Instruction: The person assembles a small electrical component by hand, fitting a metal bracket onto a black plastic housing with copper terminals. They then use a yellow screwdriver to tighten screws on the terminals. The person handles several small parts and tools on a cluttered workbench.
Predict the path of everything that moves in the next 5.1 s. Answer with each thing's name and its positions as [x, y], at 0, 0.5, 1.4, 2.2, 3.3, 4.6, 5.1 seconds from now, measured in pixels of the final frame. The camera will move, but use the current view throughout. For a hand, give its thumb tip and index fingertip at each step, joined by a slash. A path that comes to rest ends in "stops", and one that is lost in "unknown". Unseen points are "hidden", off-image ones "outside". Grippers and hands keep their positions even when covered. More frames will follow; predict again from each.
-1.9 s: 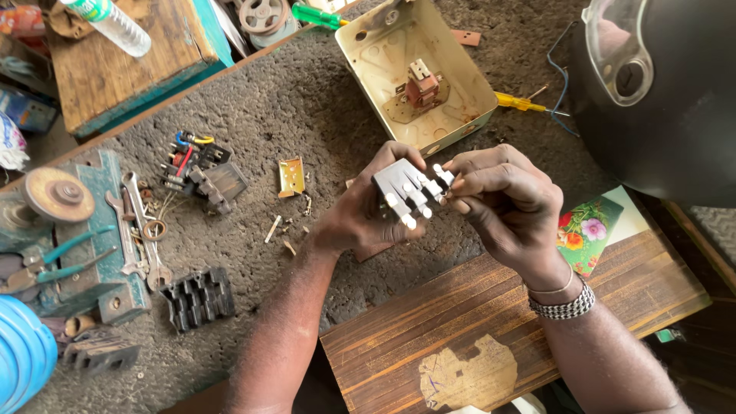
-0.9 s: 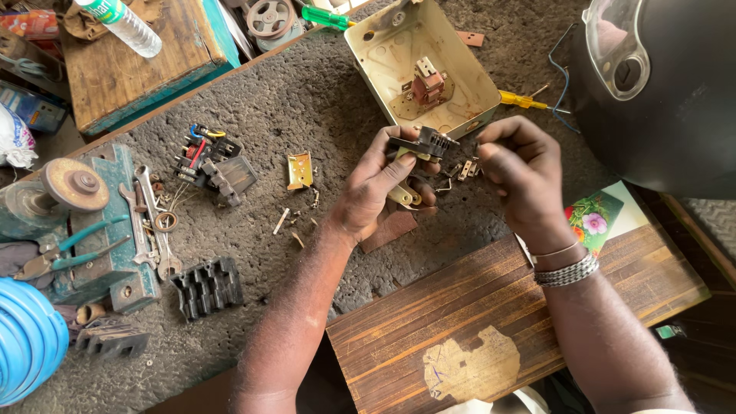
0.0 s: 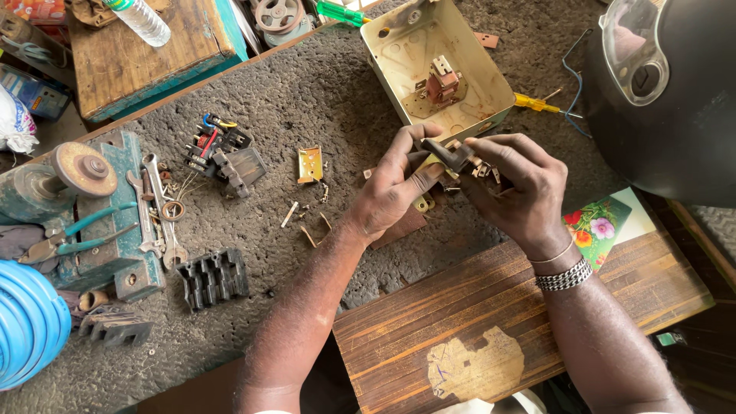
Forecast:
left hand: [439, 164]/[439, 133] [439, 168]/[430, 140] [430, 167]/[446, 154] [422, 171]/[440, 156] [397, 150]/[432, 141] [417, 157]/[420, 143] [417, 160]/[421, 150]
right hand: [460, 173]/[468, 140] [453, 184]/[465, 153] [446, 181]/[445, 148] [470, 187]/[457, 147] [466, 190]/[455, 154] [456, 189]/[453, 154] [457, 188]/[455, 154]

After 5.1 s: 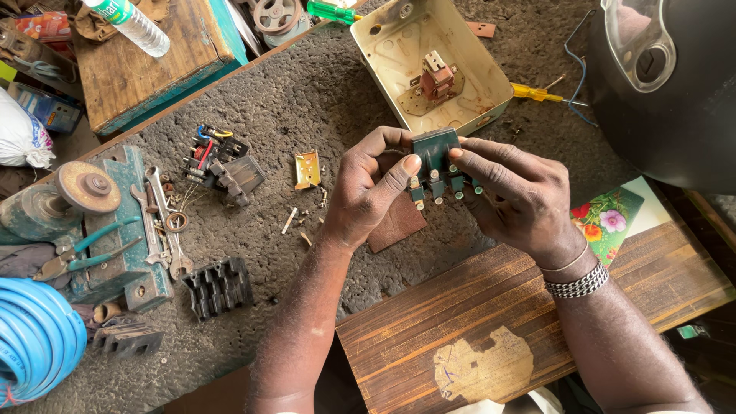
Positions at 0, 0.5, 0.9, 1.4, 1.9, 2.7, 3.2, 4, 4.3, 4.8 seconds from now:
black plastic housing with copper terminals: [438, 162] [435, 163] [436, 163] [433, 163] [425, 156] [418, 154] [436, 155] [444, 166] stops
left hand: [415, 160]/[419, 149] [414, 162]/[413, 153] [414, 163]/[416, 156] [411, 163]/[413, 155] [394, 149]/[402, 146] [390, 151]/[394, 143] [408, 153]/[412, 147] [421, 165]/[424, 156] stops
right hand: [458, 186]/[453, 152] [460, 183]/[451, 151] [461, 182]/[451, 151] [456, 184]/[448, 152] [468, 173]/[495, 119] [469, 185]/[469, 178] [499, 147]/[498, 140] [473, 187]/[481, 174] [472, 191]/[474, 182] [471, 190]/[472, 178]

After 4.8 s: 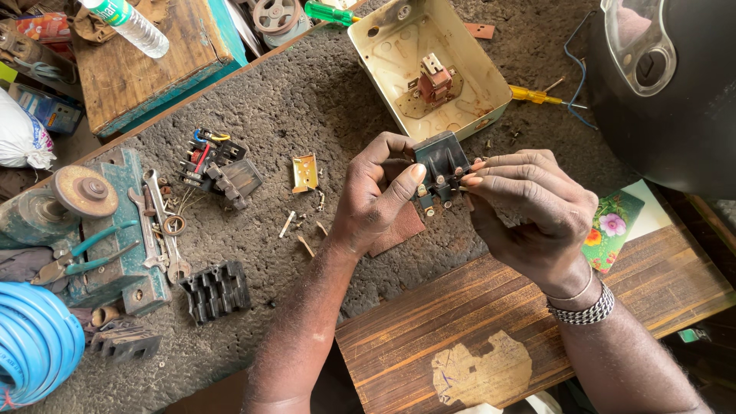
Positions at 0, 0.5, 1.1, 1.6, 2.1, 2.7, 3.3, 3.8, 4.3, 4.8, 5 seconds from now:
black plastic housing with copper terminals: [443, 169] [444, 167] [451, 171] [452, 171] [456, 174] [469, 181] [480, 190] [478, 185] [465, 173] [452, 164] [447, 161]
yellow screwdriver: [536, 97] [536, 97] [536, 97] [536, 97] [536, 97] [536, 97] [536, 97] [536, 97] [530, 98] [623, 101] [543, 236]
left hand: [421, 170]/[422, 158] [425, 172]/[426, 160] [437, 172]/[436, 159] [437, 170]/[438, 157] [442, 175]/[436, 162] [455, 179]/[451, 173] [465, 183]/[469, 181] [455, 174]/[457, 170] [439, 163]/[444, 159] [426, 159]/[433, 153] [420, 152]/[429, 147]
right hand: [469, 194]/[470, 182] [454, 207]/[451, 193] [467, 204]/[468, 191] [465, 203]/[465, 190] [465, 208]/[462, 194] [472, 215]/[466, 196] [483, 221]/[478, 197] [550, 136]/[545, 110] [537, 110]/[535, 83] [568, 124]/[597, 93] [503, 230]/[517, 207]

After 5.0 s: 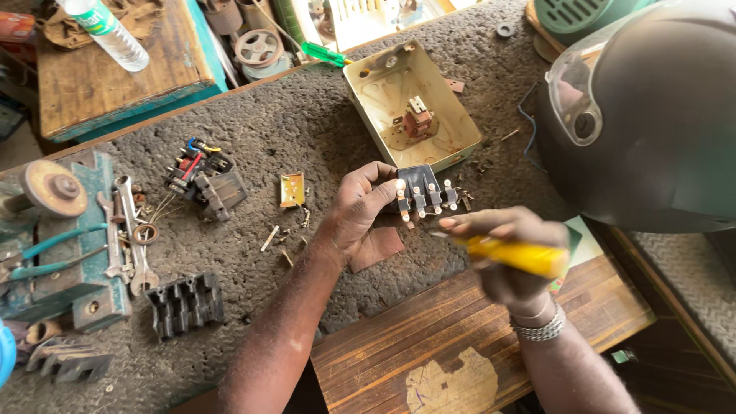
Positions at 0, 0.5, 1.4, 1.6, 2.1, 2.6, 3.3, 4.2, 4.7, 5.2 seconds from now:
black plastic housing with copper terminals: [422, 191] [419, 189] [419, 190] [420, 192] [421, 193] [421, 194] [422, 195] [425, 200] [425, 205] [428, 210]
yellow screwdriver: [509, 253] [463, 249] [457, 251] [464, 250] [464, 243] [470, 242] [466, 241] [470, 230] [470, 226] [476, 222]
left hand: [399, 181]/[405, 178] [396, 180]/[402, 180] [396, 182]/[402, 182] [400, 184]/[404, 182] [401, 185]/[405, 184] [401, 186]/[406, 184] [401, 187]/[407, 186] [406, 194]/[411, 191] [408, 200]/[412, 196] [414, 205]/[419, 202]
right hand: [475, 249]/[488, 228] [434, 239]/[460, 229] [430, 242]/[454, 229] [437, 238]/[462, 227] [436, 235]/[465, 223] [441, 235]/[467, 219] [434, 233]/[465, 217] [437, 233]/[481, 214] [433, 227]/[484, 209] [433, 228]/[508, 208]

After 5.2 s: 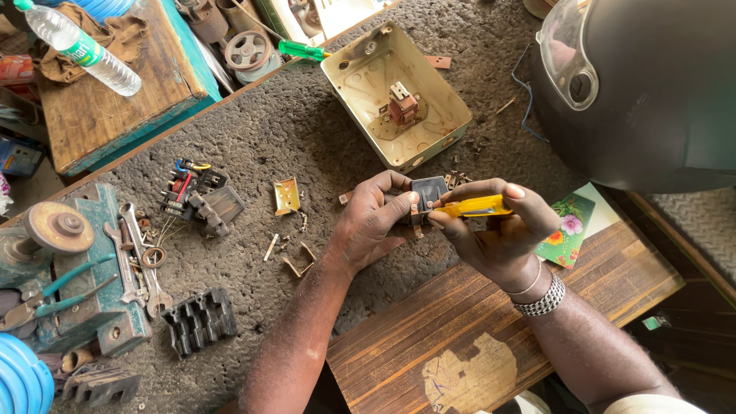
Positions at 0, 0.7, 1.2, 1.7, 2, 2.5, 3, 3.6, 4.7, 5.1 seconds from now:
yellow screwdriver: [474, 207] [466, 198] [463, 203] [432, 220] [479, 195] [466, 210] [466, 216] [462, 216] [471, 207] [470, 213]
right hand: [434, 216]/[505, 189] [432, 217]/[492, 174] [430, 222]/[480, 178] [417, 239]/[442, 204] [447, 219]/[509, 169] [438, 227]/[491, 187] [441, 232]/[495, 194] [438, 230]/[491, 198] [439, 223]/[500, 190] [442, 228]/[499, 189]

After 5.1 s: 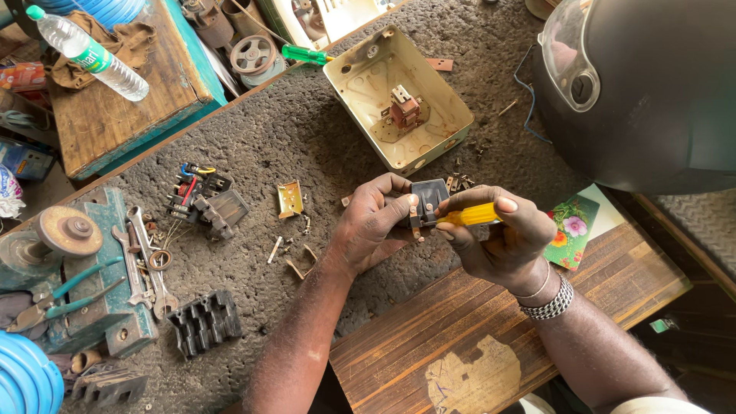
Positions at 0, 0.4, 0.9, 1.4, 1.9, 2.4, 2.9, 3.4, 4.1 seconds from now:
black plastic housing with copper terminals: [429, 201] [430, 203] [424, 205] [426, 204] [403, 159] [372, 153] [369, 153] [374, 154] [368, 150]
yellow screwdriver: [471, 215] [461, 214] [450, 204] [449, 200] [438, 126] [398, 156] [389, 158] [389, 156] [389, 172]
left hand: [412, 196]/[418, 192] [417, 198]/[422, 195] [410, 198]/[416, 193] [415, 197]/[419, 190] [380, 155]/[387, 147] [350, 151]/[362, 147] [350, 151]/[361, 146] [356, 153]/[367, 150] [346, 151]/[357, 147]
right hand: [444, 231]/[501, 192] [432, 230]/[482, 194] [435, 234]/[468, 180] [442, 222]/[467, 182] [431, 139]/[477, 82] [397, 173]/[416, 119] [386, 177]/[395, 129] [387, 170]/[401, 126] [392, 180]/[393, 149]

